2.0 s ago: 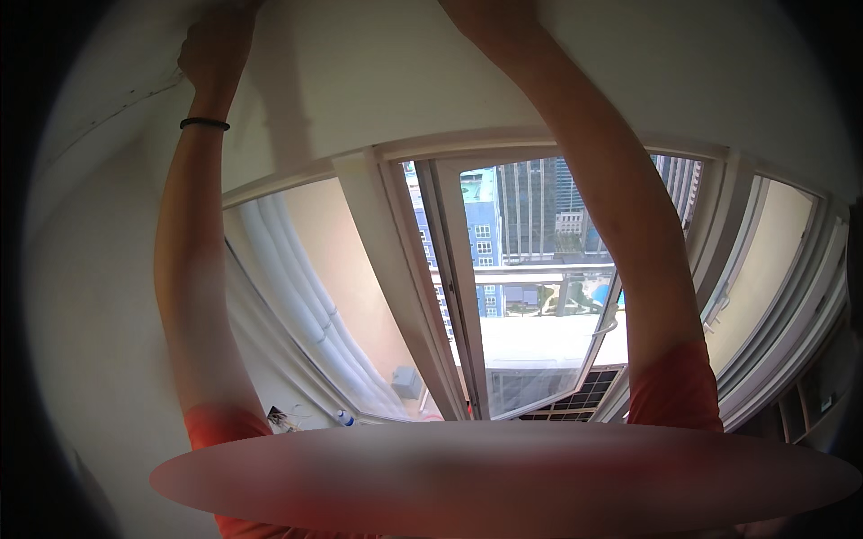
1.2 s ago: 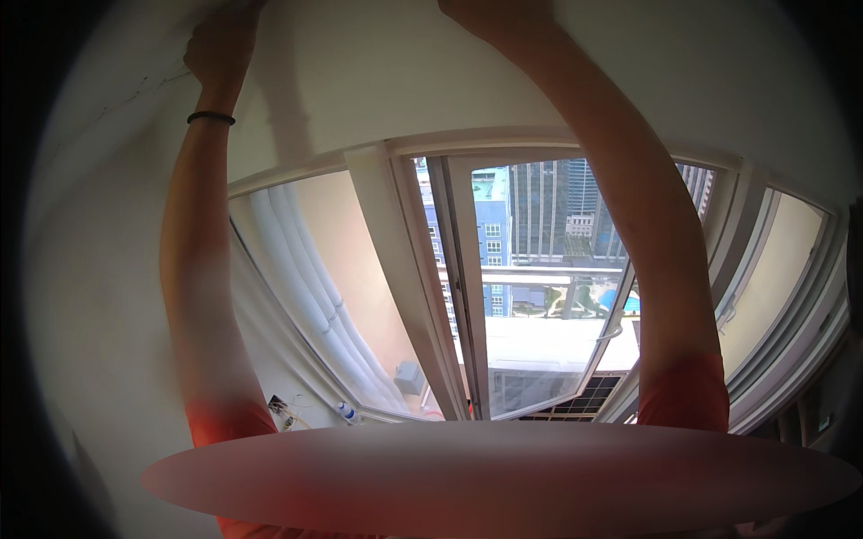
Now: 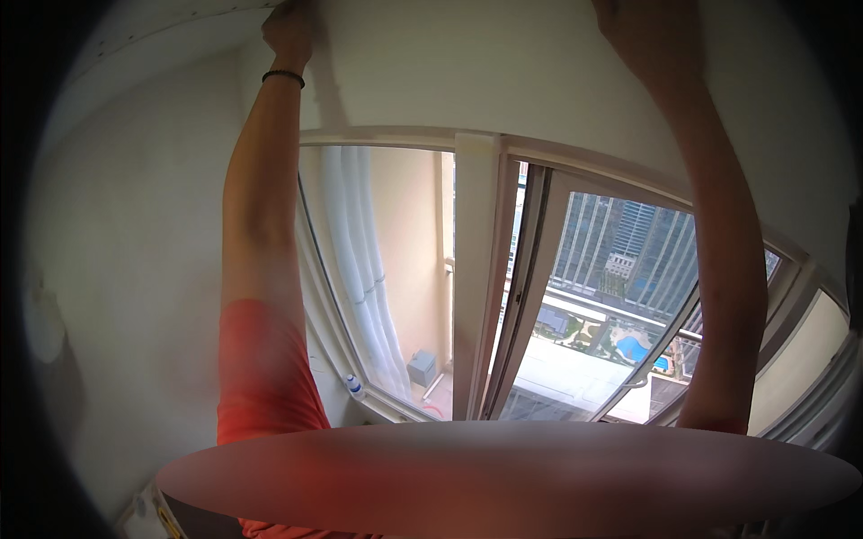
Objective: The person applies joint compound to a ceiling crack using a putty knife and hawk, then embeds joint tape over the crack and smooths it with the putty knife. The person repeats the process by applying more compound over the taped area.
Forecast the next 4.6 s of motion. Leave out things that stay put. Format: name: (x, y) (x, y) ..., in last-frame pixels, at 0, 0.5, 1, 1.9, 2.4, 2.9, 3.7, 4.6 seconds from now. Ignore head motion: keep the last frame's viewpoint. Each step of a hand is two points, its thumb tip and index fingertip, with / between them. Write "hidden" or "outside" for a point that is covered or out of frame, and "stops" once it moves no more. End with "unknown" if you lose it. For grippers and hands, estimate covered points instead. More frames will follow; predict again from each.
strip of white joint tape: hidden hidden hidden hidden hidden (368, 33) (463, 75) hidden
left hand: (308, 2)/(306, 1) (311, 1)/(307, 3) (319, 1)/(315, 3) (304, 10)/(304, 4) (307, 6)/(299, 9) outside outside outside

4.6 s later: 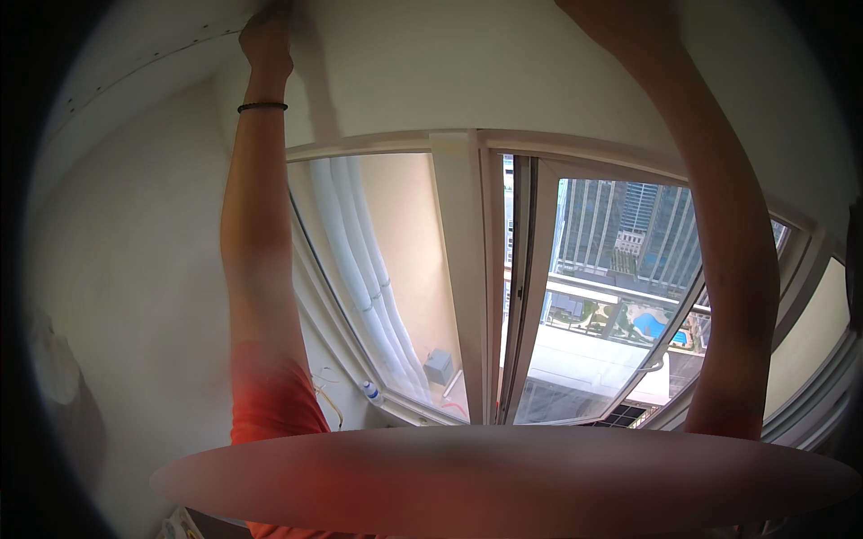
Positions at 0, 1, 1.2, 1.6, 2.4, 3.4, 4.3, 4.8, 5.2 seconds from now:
left hand: (291, 11)/(286, 5) (278, 19)/(268, 19) (297, 10)/(289, 8) outside outside (362, 22)/outside outside outside outside

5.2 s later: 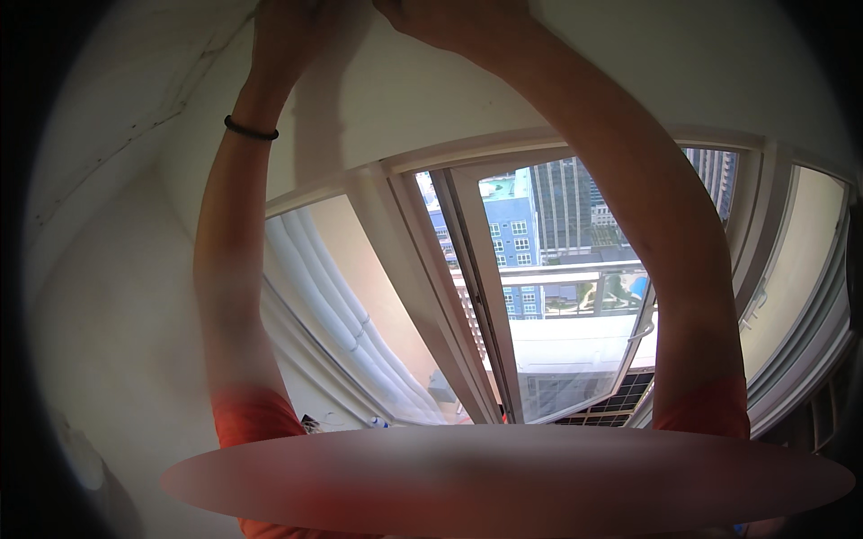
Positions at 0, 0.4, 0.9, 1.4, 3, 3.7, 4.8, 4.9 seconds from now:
left hand: outside outside outside outside (183, 98)/(185, 121) (187, 94)/(192, 115) (204, 90)/(191, 92) (201, 86)/(202, 93)

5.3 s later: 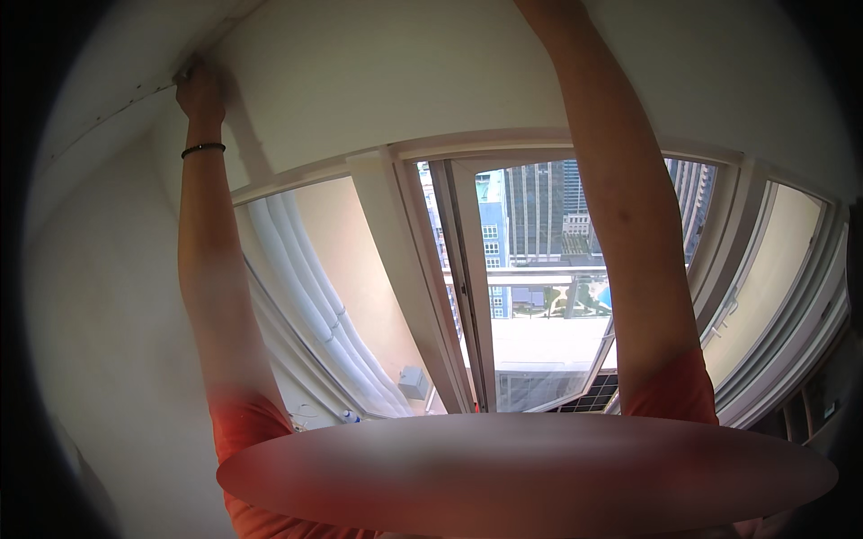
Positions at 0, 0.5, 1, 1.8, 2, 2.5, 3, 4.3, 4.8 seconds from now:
strip of white joint tape: (182, 74) (187, 75) (193, 76) (191, 74) (189, 75) (208, 106) hidden hidden hidden
left hand: (200, 56)/(185, 66) (200, 52)/(197, 63) (203, 55)/(207, 62) (210, 56)/(186, 81) (209, 56)/(187, 73) (219, 115)/(217, 109) (406, 418)/(402, 410) (423, 529)/(423, 531) outside

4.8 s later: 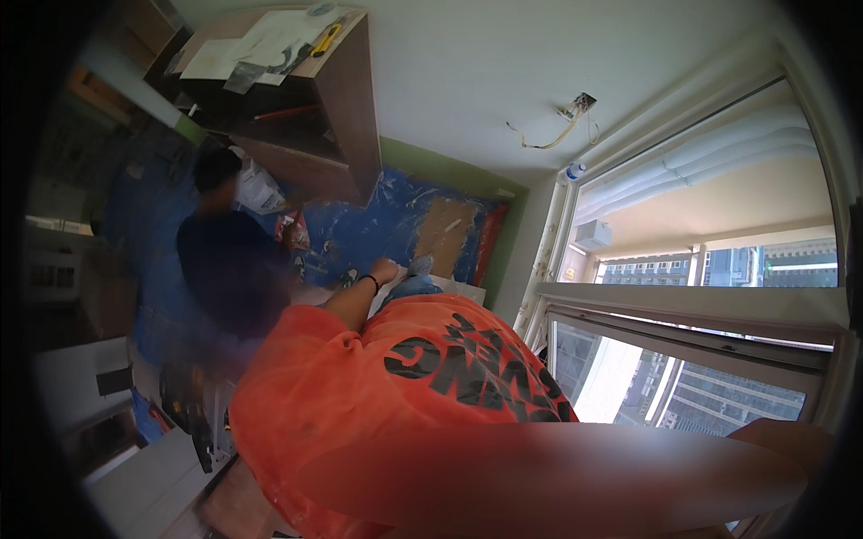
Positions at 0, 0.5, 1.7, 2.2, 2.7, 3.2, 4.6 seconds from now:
metal putty blade: (244, 77) (244, 77) (267, 90) (280, 77) (286, 59) (259, 48) (228, 49)
left hand: (400, 266)/(396, 265) (283, 171)/(289, 173) (261, 87)/(259, 87) (273, 73)/(269, 76) (279, 56)/(280, 57) (251, 49)/(247, 42) (217, 60)/(213, 49)

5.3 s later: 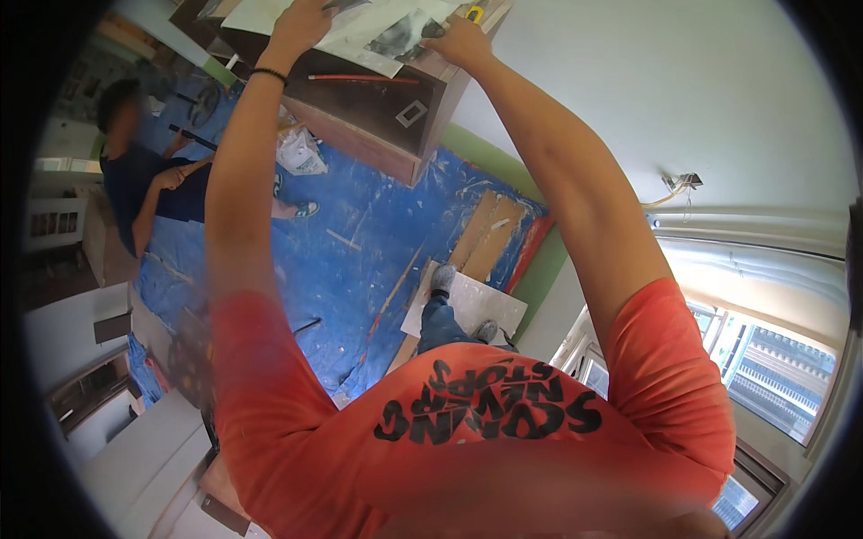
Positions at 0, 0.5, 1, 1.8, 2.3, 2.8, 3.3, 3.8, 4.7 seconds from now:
metal putty blade: (343, 7) (361, 20) (384, 38) (591, 282) (639, 361) (690, 417) (692, 320) (649, 301) (695, 382)
wide metal hawk plate with compound: (407, 35) (415, 36) (538, 85) (703, 340) (740, 430) (721, 431) (724, 418) (717, 399) (691, 469)
left hand: (327, 11)/outside (349, 20)/(356, 10) (372, 30)/(371, 17) (567, 285)/(605, 279) (641, 357)/(646, 335) (669, 425)/(689, 425) (691, 315)/(706, 308) (661, 298)/(664, 284) (686, 384)/(701, 378)
right hand: (422, 45)/(449, 29) (435, 32)/(442, 32) (546, 90)/(542, 89) (678, 259)/(661, 240) (722, 353)/(721, 322) (701, 370)/(693, 352) (705, 376)/(702, 356) (699, 383)/(697, 365) (684, 480)/(684, 466)

